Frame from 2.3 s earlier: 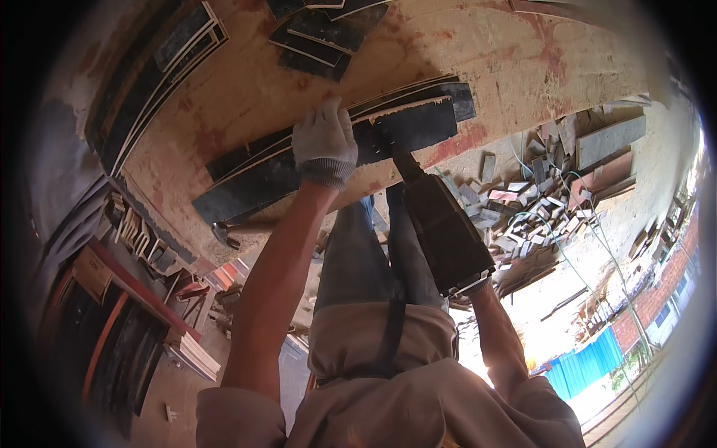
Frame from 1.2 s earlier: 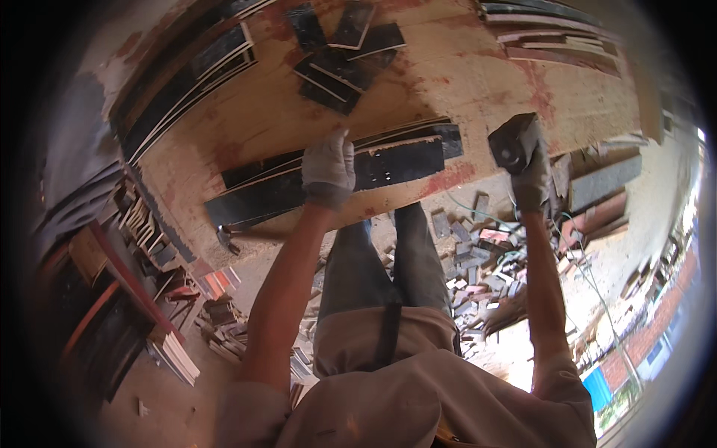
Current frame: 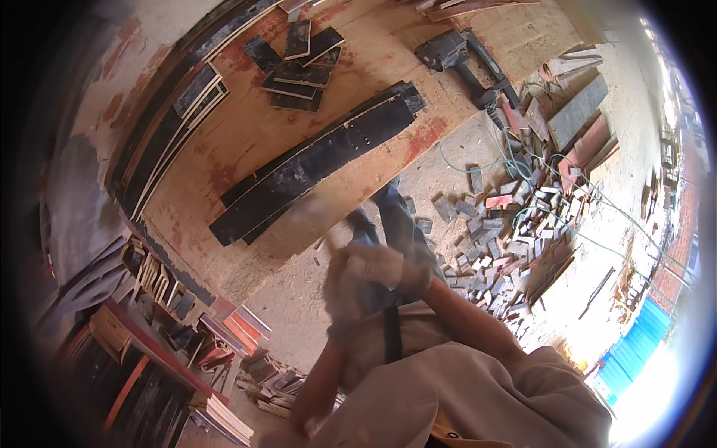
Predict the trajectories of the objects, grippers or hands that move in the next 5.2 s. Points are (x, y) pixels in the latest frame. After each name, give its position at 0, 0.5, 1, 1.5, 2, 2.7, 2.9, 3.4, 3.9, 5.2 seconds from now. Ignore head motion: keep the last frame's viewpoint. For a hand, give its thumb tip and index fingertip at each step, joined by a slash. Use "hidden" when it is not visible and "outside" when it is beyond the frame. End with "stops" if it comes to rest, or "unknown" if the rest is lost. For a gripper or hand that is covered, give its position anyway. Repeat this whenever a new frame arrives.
claw hammer with wooden handle: (332, 244) (489, 194) (549, 122) (426, 121) (387, 136) (375, 118) (400, 104) (383, 113) (413, 131) (441, 143)
long black plywood strip with end block: (314, 166) (313, 160) (322, 156) (321, 159) (320, 160) (321, 160) (320, 167) (322, 160) (323, 162) (327, 149)
left hand: (352, 274)/(351, 264) (334, 174)/(308, 134) (353, 161)/(311, 118) (355, 159)/(313, 117) (356, 158)/(314, 116) (357, 160)/(315, 117) (359, 163)/(317, 120) (359, 163)/(319, 121) (358, 165)/(319, 121) (342, 130)/(329, 107)
right hand: (355, 262)/(351, 247) (470, 209)/(475, 206) (472, 160)/(466, 161) (403, 135)/(405, 134) (393, 154)/(405, 150) (388, 134)/(387, 122) (392, 136)/(394, 128) (389, 131)/(393, 118) (402, 150)/(409, 139) (435, 162)/(435, 148)

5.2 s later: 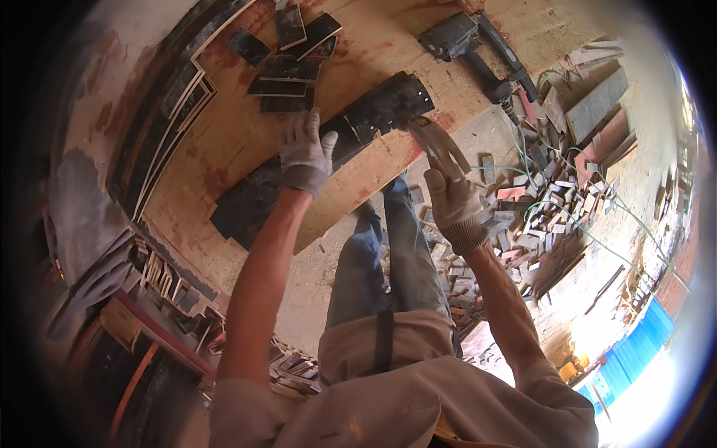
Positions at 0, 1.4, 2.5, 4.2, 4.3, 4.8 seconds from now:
claw hammer with wooden handle: (440, 157) (470, 123) (460, 102) stops
long black plywood strip with end block: (318, 152) (324, 157) (277, 169) (101, 324) (98, 315) (117, 301)
left hand: (335, 130)/(320, 105) (335, 134)/(317, 114) (280, 176)/(280, 162) (69, 354)/(74, 337) (59, 344)/(73, 317) (84, 308)/(86, 294)
right hand: (434, 174)/(436, 156) (443, 138)/(452, 124) (431, 129)/(404, 102) (304, 313)/(297, 256) (310, 305)/(313, 254) (293, 289)/(257, 188)

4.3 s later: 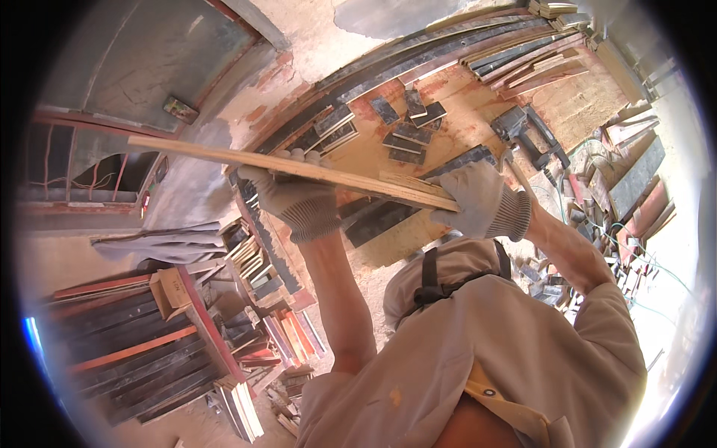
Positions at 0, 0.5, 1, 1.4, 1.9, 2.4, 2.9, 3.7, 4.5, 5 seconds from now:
black pneumatic nail gun: (527, 136) (527, 136) (527, 136) (527, 136) (527, 136) (527, 136) (527, 136) (537, 137) (523, 218) (518, 200)
long black plywood strip with end block: (305, 171) (303, 185) (318, 166) (297, 152) (309, 157) (311, 173) (306, 148) stops
long dark plywood strip: (392, 213) (392, 213) (392, 213) (392, 213) (392, 213) (392, 213) (392, 213) (442, 180) (426, 198) (426, 198)
small dark plywood block: (403, 144) (403, 144) (403, 144) (403, 144) (406, 148) (409, 151) (412, 154) (476, 168) (472, 169) (470, 170)
left hand: (232, 172)/(280, 161) (256, 183)/(289, 165) (255, 209)/(246, 216) (251, 196)/(246, 202) (254, 201)/(248, 209) (252, 199)/(238, 210) (401, 162)/(402, 140) (476, 182)/(459, 153) (474, 183)/(465, 154) (474, 184)/(464, 155)
right hand: (437, 214)/(444, 188) (424, 215)/(414, 168) (397, 142)/(378, 109) (351, 126)/(333, 104) (347, 121)/(355, 120) (366, 132)/(378, 130) (532, 169)/(543, 158) (541, 163)/(540, 143) (539, 231)/(528, 226) (525, 207)/(515, 202)

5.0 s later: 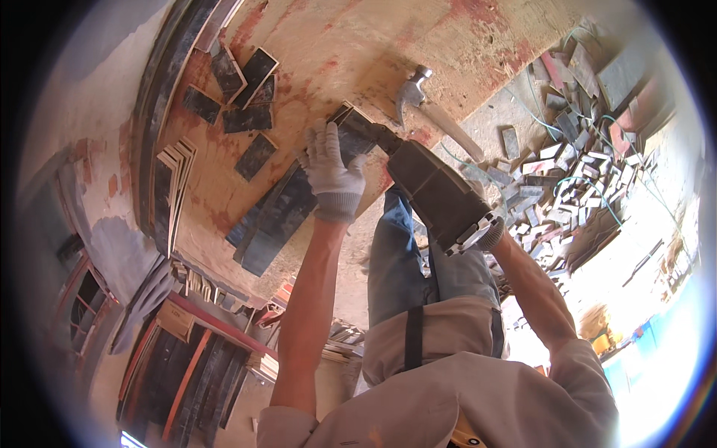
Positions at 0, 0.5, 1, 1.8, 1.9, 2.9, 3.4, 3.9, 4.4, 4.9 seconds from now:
black pneumatic nail gun: (435, 193) (423, 190) (430, 200) (401, 211) (400, 209) (469, 248) (474, 252) (488, 256) (507, 252) (499, 260)
long dark plywood strip: (300, 196) (300, 196) (300, 196) (300, 196) (300, 196) (166, 201) (157, 207) stops
long grey plywood strip: hidden hidden hidden hidden hidden (314, 191) (305, 192) (290, 191) (301, 234) (307, 234)
small dark plywood block: (352, 134) (356, 133) (356, 133) (356, 133) (356, 133) (173, 158) (157, 176) stops
small dark plywood block: (255, 156) (255, 156) (255, 156) (255, 156) (255, 156) (255, 156) (255, 156) (255, 156) (255, 156) (274, 152)
left hand: (363, 155)/(330, 123) (362, 156)/(332, 122) (365, 155)/(332, 121) (345, 175)/(316, 150) (346, 175)/(316, 150) (185, 188)/(157, 175) (304, 221)/(268, 185) (329, 177)/(287, 134) (347, 218)/(314, 180) (288, 173)/(261, 153)
right hand: (450, 198)/(434, 182) (449, 193)/(438, 175) (447, 199)/(431, 183) (422, 221)/(409, 182) (423, 220)/(412, 185) (463, 277)/(468, 258) (467, 284)/(469, 266) (479, 282)/(483, 273) (497, 276)/(500, 267) (485, 294)/(489, 282)

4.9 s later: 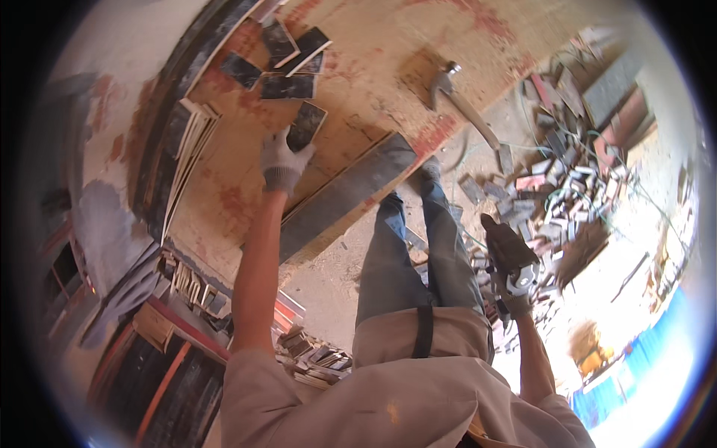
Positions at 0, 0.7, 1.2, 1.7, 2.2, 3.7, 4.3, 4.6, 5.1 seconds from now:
black pneumatic nail gun: (510, 252) (480, 241) (463, 232) (451, 213) (442, 208) (443, 205) (435, 219) (425, 218) (456, 217)
long grey plywood strip: (338, 198) (338, 198) (338, 198) (338, 198) (338, 198) (338, 198) (338, 198) (338, 198) (322, 214)
small dark plywood block: (305, 127) (386, 157) (382, 156) (380, 154) (384, 156) (384, 156) (384, 156) (384, 156) (384, 165)
left hand: (313, 152)/(289, 128) (396, 176)/(364, 142) (389, 175)/(361, 142) (383, 176)/(363, 141) (386, 176)/(364, 140) (388, 172)/(367, 143) (378, 189)/(348, 157) (375, 191)/(350, 160) (371, 199)/(347, 168)
right hand: (495, 290)/(499, 278) (481, 282)/(481, 266) (468, 245)/(467, 221) (456, 226)/(452, 197) (446, 213)/(441, 189) (449, 216)/(446, 192) (446, 241)/(443, 202) (438, 237)/(431, 206) (461, 240)/(456, 224)

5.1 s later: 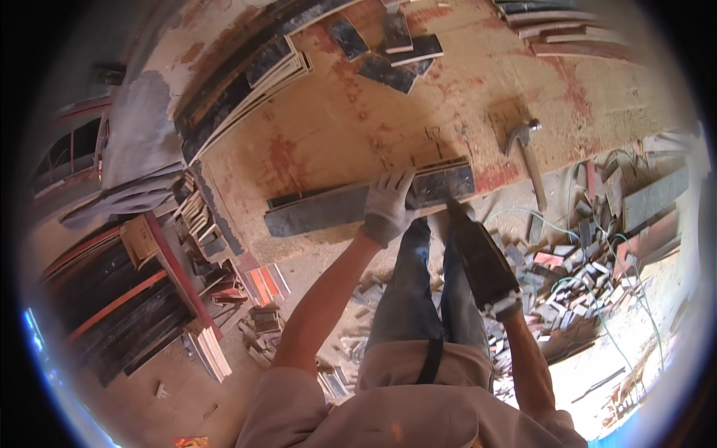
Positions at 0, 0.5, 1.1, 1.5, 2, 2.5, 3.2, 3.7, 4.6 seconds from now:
black pneumatic nail gun: (483, 260) (498, 281) (488, 286) (499, 288) (492, 279) (483, 262) (477, 243) (477, 247) (455, 248)
long grey plywood strip: (367, 204) (288, 144) stops
small dark plywood block: (441, 185) (404, 162) (357, 136) (326, 121) stops
small black plywood block: (387, 74) (387, 74) (408, 113) (441, 187) (444, 181) stops
left hand: (417, 210)/(410, 171) (385, 112)/(390, 72) (406, 129)/(389, 97) (431, 204)/(421, 166) (435, 198)/(433, 163) (435, 196)/(431, 161) (435, 195)/(431, 164) (435, 193)/(433, 163) (424, 204)/(418, 164)
right hand: (479, 283)/(479, 267) (486, 317)/(490, 307) (471, 316)/(472, 311) (480, 321)/(484, 314) (479, 308)/(482, 298) (477, 280)/(480, 264) (478, 250)/(478, 240) (475, 263)/(479, 238) (468, 256)/(462, 238)

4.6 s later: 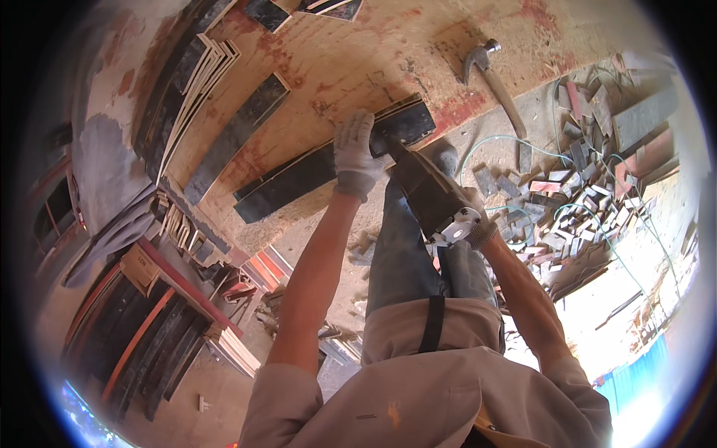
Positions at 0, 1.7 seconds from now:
black pneumatic nail gun: (431, 195) (481, 231)
left hand: (389, 155)/(370, 115) (376, 138)/(358, 93)
right hand: (447, 201)/(438, 182) (467, 270)/(469, 258)

